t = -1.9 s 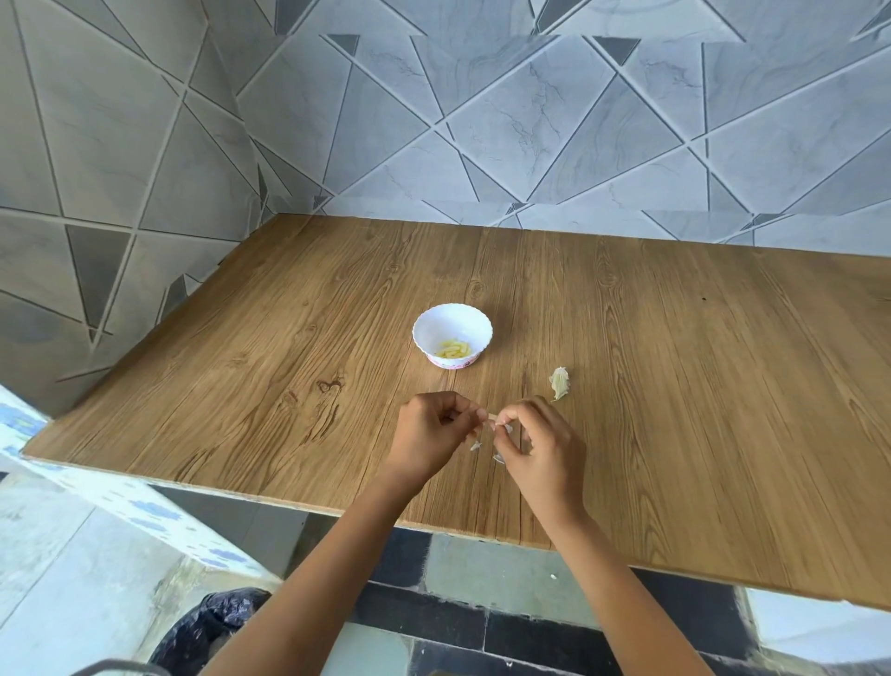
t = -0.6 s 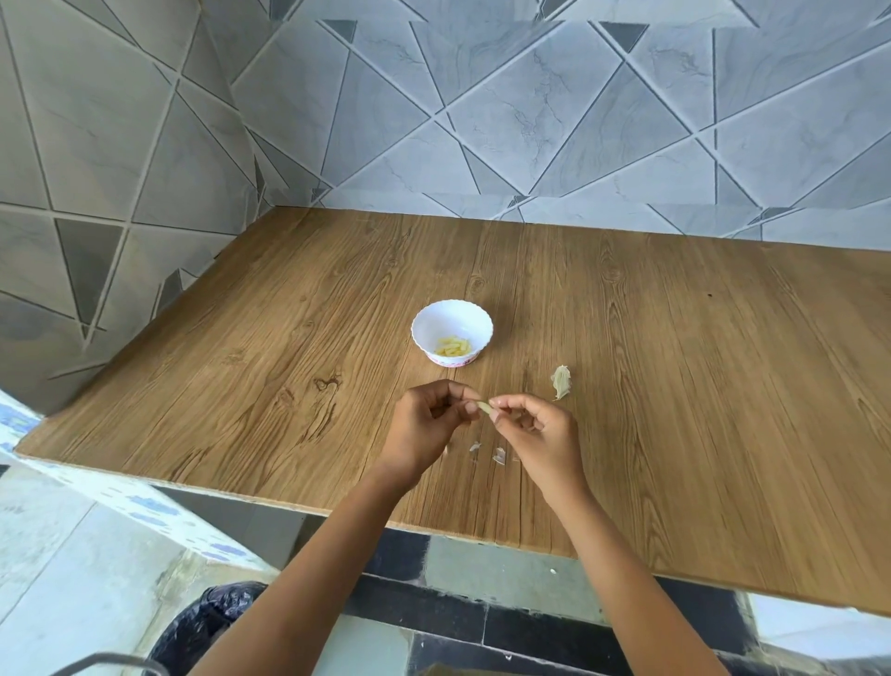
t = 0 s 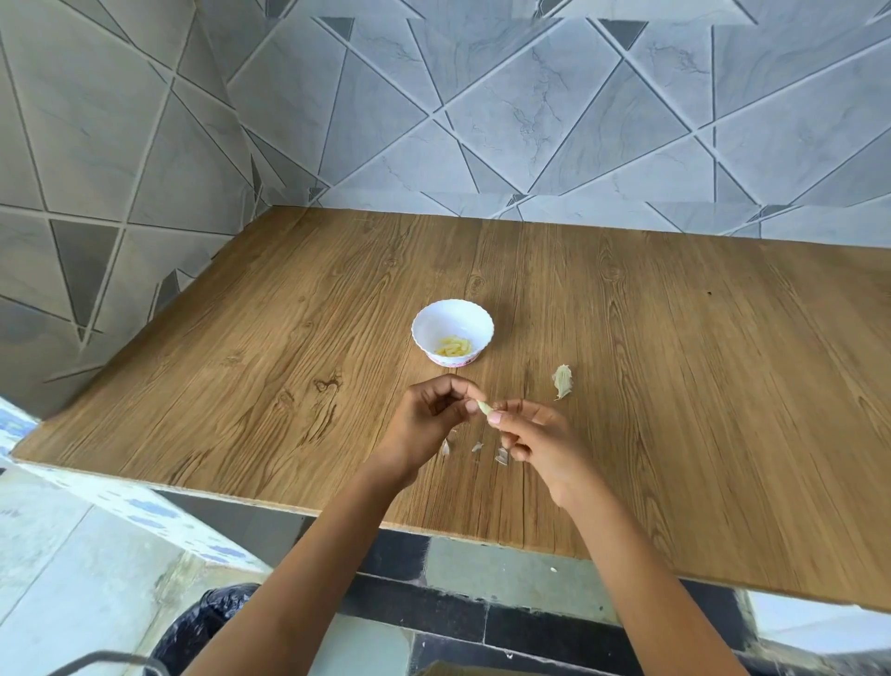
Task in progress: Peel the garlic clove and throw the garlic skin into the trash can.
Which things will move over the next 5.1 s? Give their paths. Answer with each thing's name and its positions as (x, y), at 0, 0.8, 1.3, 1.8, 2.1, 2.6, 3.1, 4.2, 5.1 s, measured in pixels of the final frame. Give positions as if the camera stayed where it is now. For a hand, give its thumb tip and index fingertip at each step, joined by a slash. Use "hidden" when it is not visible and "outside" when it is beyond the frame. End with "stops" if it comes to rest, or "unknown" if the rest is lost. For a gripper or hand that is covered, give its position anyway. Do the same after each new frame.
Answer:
peeled garlic clove: (484, 408) (484, 412) (484, 409) (485, 421) (485, 417) (484, 419) (486, 426) (427, 389) (412, 392)
left hand: (477, 406)/(485, 402) (477, 404)/(481, 398) (476, 404)/(481, 397) (478, 413)/(485, 410) (477, 409)/(483, 406) (475, 414)/(479, 409) (479, 417)/(483, 416) (412, 393)/(418, 387) (461, 432)/(483, 423)
right hand: (484, 420)/(487, 416) (480, 424)/(492, 422) (481, 420)/(490, 411) (487, 423)/(483, 418) (491, 417)/(485, 417) (492, 413)/(486, 423) (490, 426)/(485, 430) (506, 439)/(499, 420) (549, 461)/(554, 432)

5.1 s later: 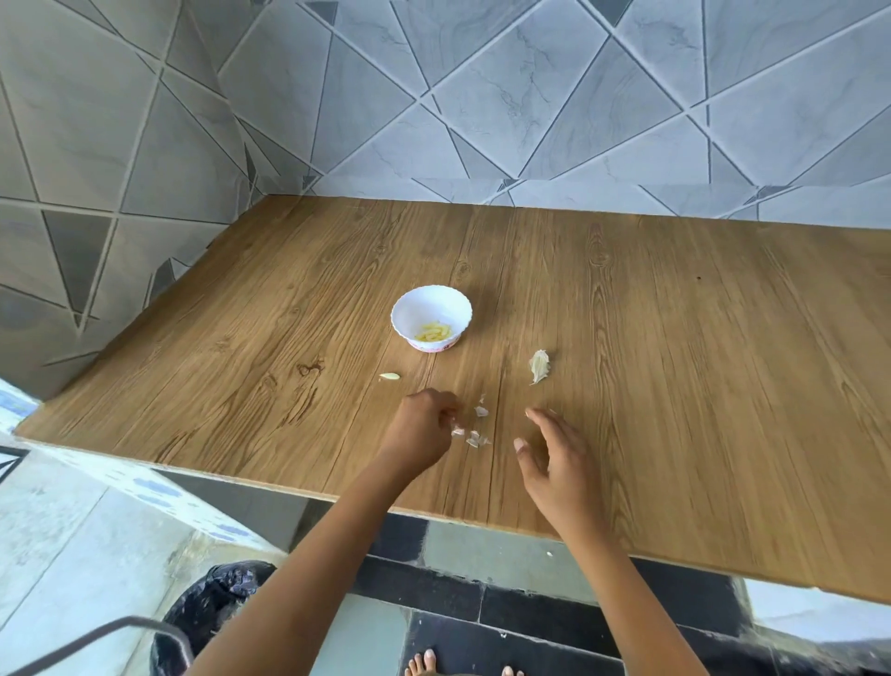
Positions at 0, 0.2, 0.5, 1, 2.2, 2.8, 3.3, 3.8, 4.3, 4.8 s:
papery garlic skins: (475, 438) (475, 438) (475, 438) (474, 446) (522, 443) (535, 447) (546, 450) (544, 447) (523, 441) (515, 439)
left hand: (435, 416)/(458, 407) (419, 396)/(445, 385) (448, 409)/(473, 399) (469, 444)/(494, 437) (509, 416)/(525, 419) (438, 433)/(453, 427) (471, 441)/(492, 435) (487, 430)/(496, 425) (513, 418)/(527, 417) (493, 406)/(506, 403)
right hand: (519, 443)/(526, 416) (521, 447)/(528, 420) (521, 447)/(526, 419) (524, 437)/(527, 405) (521, 412)/(506, 405) (537, 417)/(513, 406) (548, 417)/(524, 408) (547, 417)/(525, 407) (519, 413)/(508, 406) (515, 410)/(502, 405)

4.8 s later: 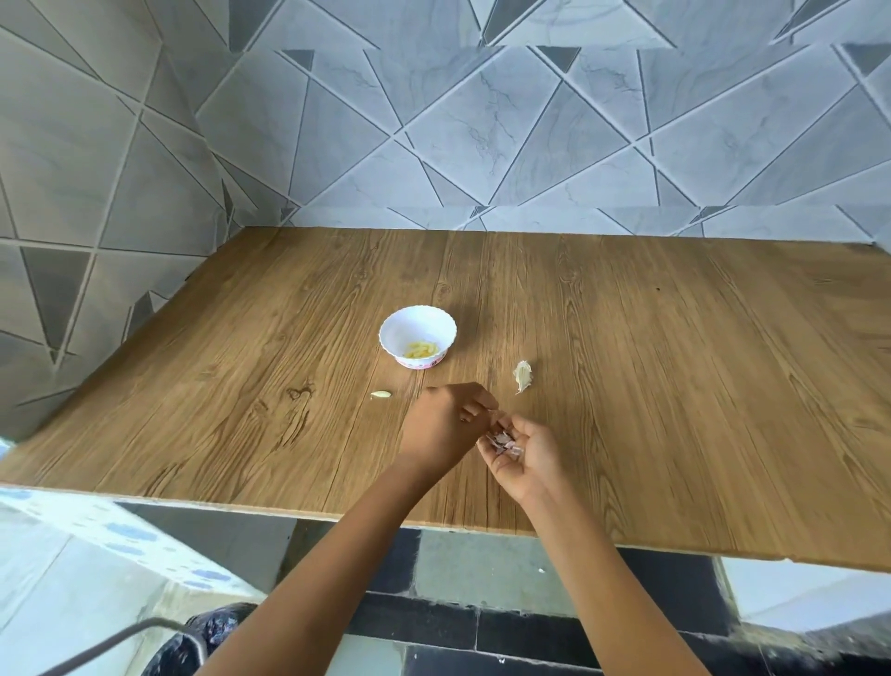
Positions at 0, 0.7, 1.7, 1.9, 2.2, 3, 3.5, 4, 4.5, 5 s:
papery garlic skins: (507, 443) (285, 506) (178, 649) (212, 665) hidden hidden hidden hidden hidden hidden
left hand: (484, 413)/(496, 409) (173, 552)/(167, 523) (118, 675)/(117, 662) outside/(171, 673) outside/(196, 656) outside outside (214, 529)/(193, 495) (366, 405)/(375, 381) (383, 365)/(393, 358)
right hand: (505, 416)/(493, 412) (272, 480)/(239, 491) (173, 637)/(153, 652) (204, 645)/(200, 668) (216, 632)/(197, 675) (190, 660)/(202, 647) (86, 646)/(103, 607) (293, 505)/(310, 461) (515, 441)/(534, 409) (511, 433)/(532, 397)

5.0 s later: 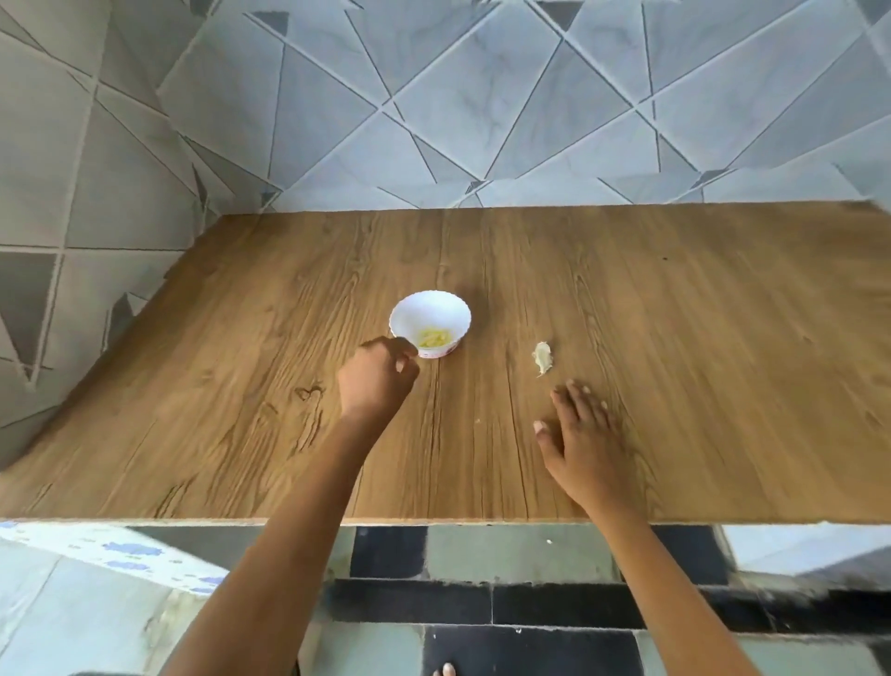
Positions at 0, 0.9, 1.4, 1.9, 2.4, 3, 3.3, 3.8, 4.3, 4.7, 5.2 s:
partial garlic bulb: (543, 357) (549, 349) (558, 362) (547, 380) (555, 383) stops
small garlic clove: hidden hidden hidden (528, 358) (489, 383) (470, 395) (460, 401) (443, 412) (456, 411) (467, 410) (480, 409)
left hand: (401, 356)/(410, 348) (547, 356)/(538, 354) (542, 359)/(545, 359) (499, 377)/(501, 368) (508, 391)/(523, 386) (576, 399)/(576, 405) (518, 389)/(528, 387) (467, 422)/(475, 419) (471, 435)/(474, 439) (466, 450)/(476, 445) (472, 412)/(476, 403)
right hand: (541, 417)/(558, 378) (578, 390)/(584, 362) (569, 357)/(561, 350) (552, 367)/(545, 358) (568, 388)/(564, 374) (610, 435)/(618, 410) (575, 430)/(585, 400) (505, 435)/(511, 408) (504, 430)/(507, 411) (503, 436)/(505, 410) (489, 411)/(485, 411)

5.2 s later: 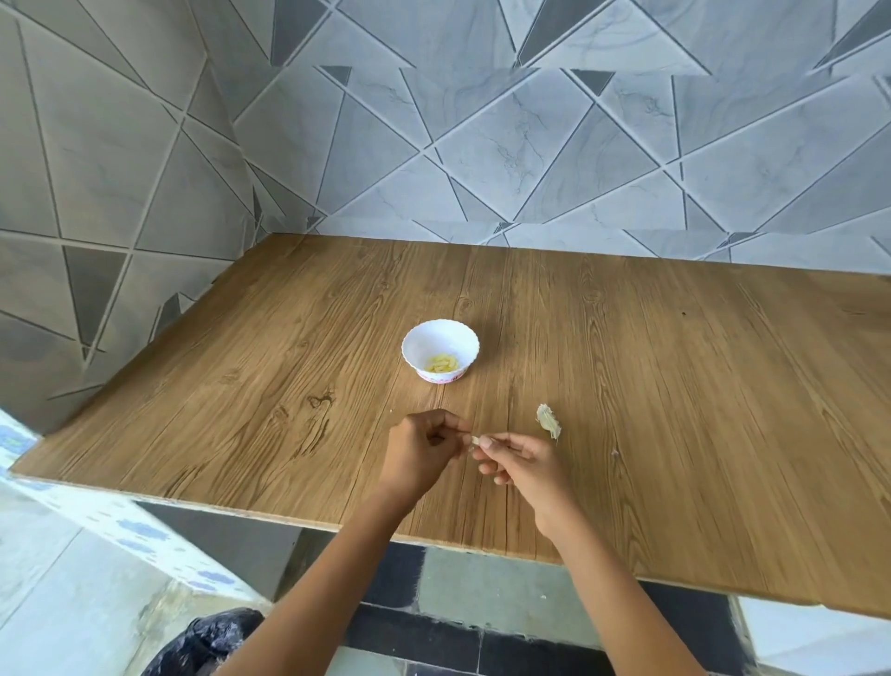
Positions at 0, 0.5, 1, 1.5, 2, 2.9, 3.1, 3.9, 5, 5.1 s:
small garlic clove: (475, 439) (475, 442) (484, 445) (482, 456) (478, 447) (469, 431) (467, 436) (475, 434) stops
left hand: (464, 439)/(468, 432) (465, 438)/(465, 448) (452, 437)/(448, 455) (457, 434)/(485, 436) (482, 439)/(493, 437) (465, 427)/(460, 430) (466, 434)/(464, 441) (475, 436)/(477, 434) (466, 433)/(454, 430) (473, 428)/(469, 425)
right hand: (480, 441)/(477, 440) (483, 442)/(489, 454) (485, 455)/(482, 454) (512, 459)/(501, 449) (516, 460)/(505, 445) (481, 432)/(482, 437) (490, 435)/(485, 440) (481, 442)/(475, 438) (480, 434)/(481, 425) (477, 432)/(479, 423)

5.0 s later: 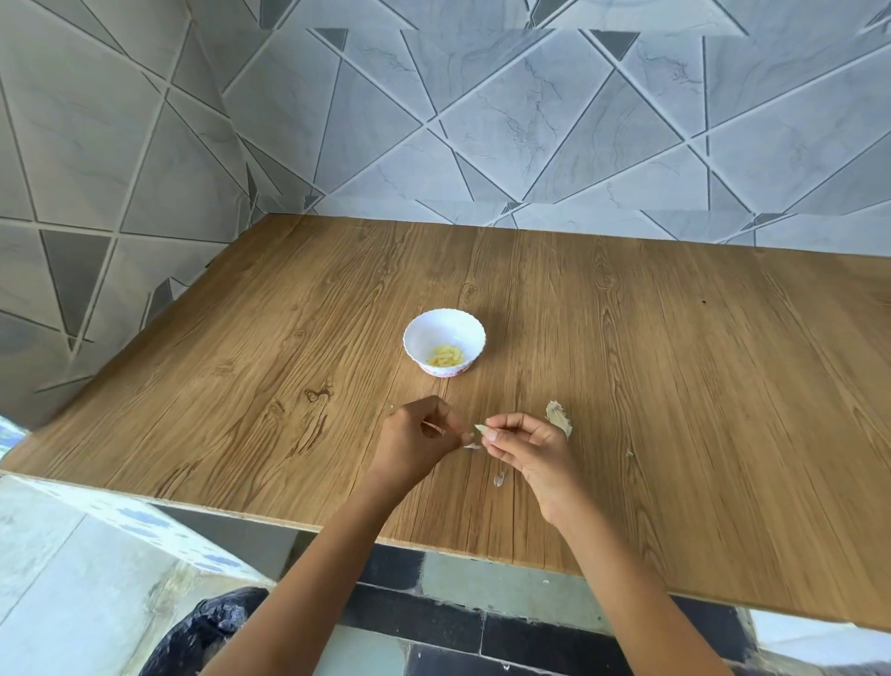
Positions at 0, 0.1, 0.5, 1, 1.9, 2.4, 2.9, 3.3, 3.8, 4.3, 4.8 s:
left hand: (471, 434)/(459, 430) (478, 429)/(474, 426) (476, 421)/(475, 423) (476, 424)/(479, 426) (474, 424)/(474, 423) (470, 432)/(472, 435) (460, 435)/(465, 428) (458, 433)/(466, 428) (466, 428)/(476, 438) (473, 428)/(476, 441) (465, 425)/(472, 432)
right hand: (486, 435)/(487, 426) (483, 433)/(485, 424) (481, 428)/(478, 423) (488, 426)/(479, 434) (485, 435)/(484, 419) (480, 434)/(480, 431) (479, 442)/(486, 441) (473, 440)/(471, 434) stops

